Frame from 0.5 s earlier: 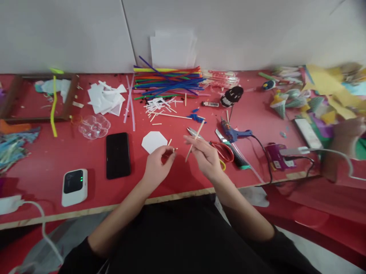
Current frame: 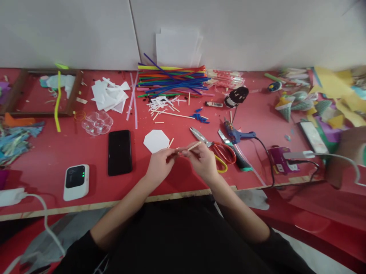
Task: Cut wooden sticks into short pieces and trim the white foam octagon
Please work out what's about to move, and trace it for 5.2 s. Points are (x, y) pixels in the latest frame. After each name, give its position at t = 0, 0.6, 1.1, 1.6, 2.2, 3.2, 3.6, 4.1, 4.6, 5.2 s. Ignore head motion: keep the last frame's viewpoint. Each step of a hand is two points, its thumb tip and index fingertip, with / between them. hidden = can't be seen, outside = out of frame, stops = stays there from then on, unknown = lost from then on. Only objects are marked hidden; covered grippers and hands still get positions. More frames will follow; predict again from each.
scissors with red and yellow handles: (210, 145) (210, 145) (210, 145) (210, 145) (209, 146) (211, 160) (211, 159) (213, 170) stops
long wooden stick: (191, 148) (190, 155) (185, 155) (183, 157) (182, 156) (182, 150) (181, 141) (179, 155) (179, 152) (180, 150)
short wooden stick piece: hidden hidden hidden hidden hidden hidden (178, 160) (174, 174) stops
left hand: (175, 155)/(180, 154) (176, 157)/(181, 155) (175, 156)/(176, 152) (175, 158)/(175, 155) (178, 157)/(180, 157) (177, 155)/(182, 154) (180, 162)/(186, 148) (179, 178)/(184, 158) (178, 178)/(184, 155) (180, 174)/(185, 154)
right hand: (184, 151)/(187, 150) (183, 155)/(179, 157) (182, 155)/(177, 157) (181, 156)/(176, 157) (217, 159)/(216, 150) (212, 166)/(221, 159) (209, 169)/(223, 162) (216, 182)/(228, 175) stops

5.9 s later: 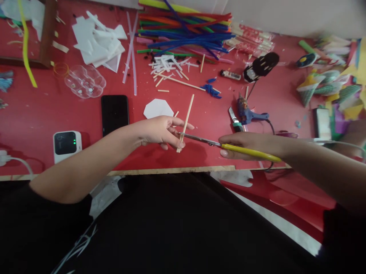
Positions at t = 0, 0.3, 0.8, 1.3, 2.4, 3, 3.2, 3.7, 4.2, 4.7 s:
scissors with red and yellow handles: (218, 145) (219, 144) (217, 144) (219, 144) (219, 147) (217, 145) (215, 144) (219, 144) (203, 141) (210, 142)
long wooden stick: (186, 123) (186, 124) (185, 123) (186, 123) (188, 124) (187, 120) (188, 120) (203, 117) (193, 96) (211, 101)
left hand: (184, 148)/(191, 127) (181, 149)/(191, 129) (182, 148)/(190, 128) (183, 148)/(191, 129) (181, 149)/(194, 134) (181, 147)/(194, 131) (181, 144)/(190, 126) (176, 131)/(181, 124) (178, 126)/(179, 128) (182, 120)/(179, 133)
right hand: (218, 158)/(235, 152) (217, 157)/(232, 152) (217, 158)/(232, 152) (217, 157)/(234, 152) (212, 157)/(236, 155) (209, 154)/(232, 153) (209, 152)/(229, 153) (213, 152)/(227, 155) (195, 146)/(212, 149) (201, 147)/(219, 150)

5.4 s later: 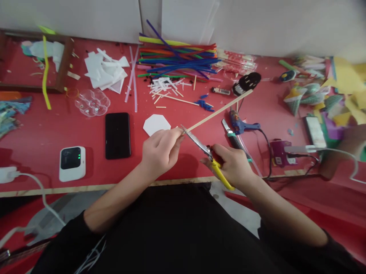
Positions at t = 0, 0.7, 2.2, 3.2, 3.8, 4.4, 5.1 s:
scissors with red and yellow handles: (210, 155) (214, 159) (213, 137) stops
long wooden stick: (216, 113) (226, 115) (182, 147) (179, 143) (191, 139) (196, 135) (179, 147)
left hand: (180, 138)/(184, 134) (183, 136)/(185, 149) (171, 154)/(176, 151) (173, 149)/(175, 149) (179, 140)/(182, 143) (179, 139)/(180, 137) (174, 147)/(177, 147)
right hand: (201, 157)/(218, 161) (204, 160)/(221, 165) (188, 150)/(185, 153) (187, 147)/(183, 150) (194, 143)/(186, 135) (192, 141)/(188, 140) (184, 147)/(177, 146)

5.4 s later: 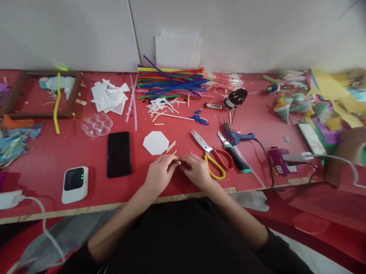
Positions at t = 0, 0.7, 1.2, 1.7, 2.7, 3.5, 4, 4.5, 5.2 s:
scissors with red and yellow handles: (209, 150) (209, 150) (209, 150) (208, 151) (215, 183) (212, 186) (211, 187) (208, 181) (205, 174)
long wooden stick: (180, 161) (182, 164) (181, 164) (173, 153) (178, 164) (179, 170) (179, 170) (179, 164) (184, 147)
short wooden stick piece: hidden hidden hidden (177, 163) (174, 178) (173, 183) (173, 182) (173, 174) hidden
left hand: (175, 162)/(177, 161) (177, 162)/(179, 162) (176, 161)/(180, 162) (180, 161)/(176, 163) (181, 175)/(177, 174) (181, 181)/(178, 181) (181, 181)/(177, 181) (179, 171)/(177, 171) (175, 156)/(178, 155)
right hand: (182, 162)/(177, 162) (183, 162)/(177, 162) (184, 163)/(178, 156) (208, 157)/(206, 152) (214, 196)/(225, 194) (212, 198)/(225, 194) (209, 198)/(223, 197) (203, 189)/(219, 190) (200, 181)/(213, 184)

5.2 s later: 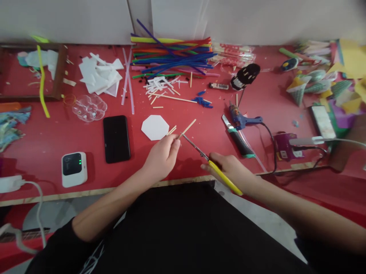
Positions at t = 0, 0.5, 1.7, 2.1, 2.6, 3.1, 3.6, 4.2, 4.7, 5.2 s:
scissors with red and yellow handles: (207, 159) (208, 166) (203, 163) (200, 156) (209, 140) (209, 134) stops
long wooden stick: (185, 131) (190, 132) (182, 126) (177, 127) (178, 130) (190, 148) (180, 146) (180, 147) (181, 148) hidden
left hand: (175, 140)/(179, 140) (178, 142)/(179, 152) (171, 135)/(172, 147) (171, 137)/(171, 145) (169, 138)/(170, 149) (177, 153)/(179, 155) (173, 153)/(176, 154) (172, 155)/(176, 156) (175, 154)/(176, 157) (176, 147)/(178, 146)
right hand: (201, 166)/(215, 169) (203, 169)/(215, 171) (197, 166)/(211, 168) (197, 162)/(208, 163) (206, 148)/(216, 147) (198, 153)/(192, 143) (190, 148)/(185, 151) (190, 154)/(185, 154) (191, 148)/(183, 152) (186, 93)/(183, 95)

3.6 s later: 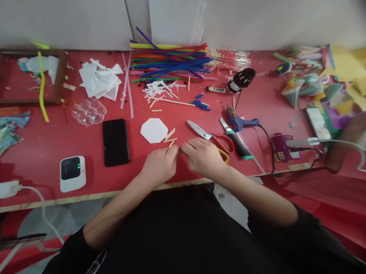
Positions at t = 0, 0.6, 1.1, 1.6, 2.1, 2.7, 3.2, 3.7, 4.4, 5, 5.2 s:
long wooden stick: (180, 148) (179, 150) (181, 151) hidden hidden (183, 93) stops
long wooden stick: (177, 103) (177, 103) (177, 103) (177, 103) (172, 99) (212, 110) (202, 137) (198, 150) (198, 154) (195, 143) (179, 127)
short wooden stick piece: hidden hidden hidden (171, 149) (170, 151) (170, 141) (182, 149) hidden hidden hidden hidden
left hand: (172, 156)/(175, 157) (171, 158)/(176, 158) (174, 157)/(175, 160) (175, 150)/(177, 148) (171, 144)/(169, 143) (172, 143)/(171, 140) (180, 151)/(185, 149) (178, 154)/(184, 153) (180, 153)/(186, 152) stops
right hand: (189, 151)/(184, 154) (189, 156)/(184, 157) (190, 150)/(183, 155) (184, 97)/(182, 99) (176, 99)/(174, 101) (203, 119)/(199, 119) (188, 149)/(185, 149) (187, 152)/(181, 153) (188, 152)/(181, 154) (185, 149)/(183, 149) (200, 144)/(200, 138)

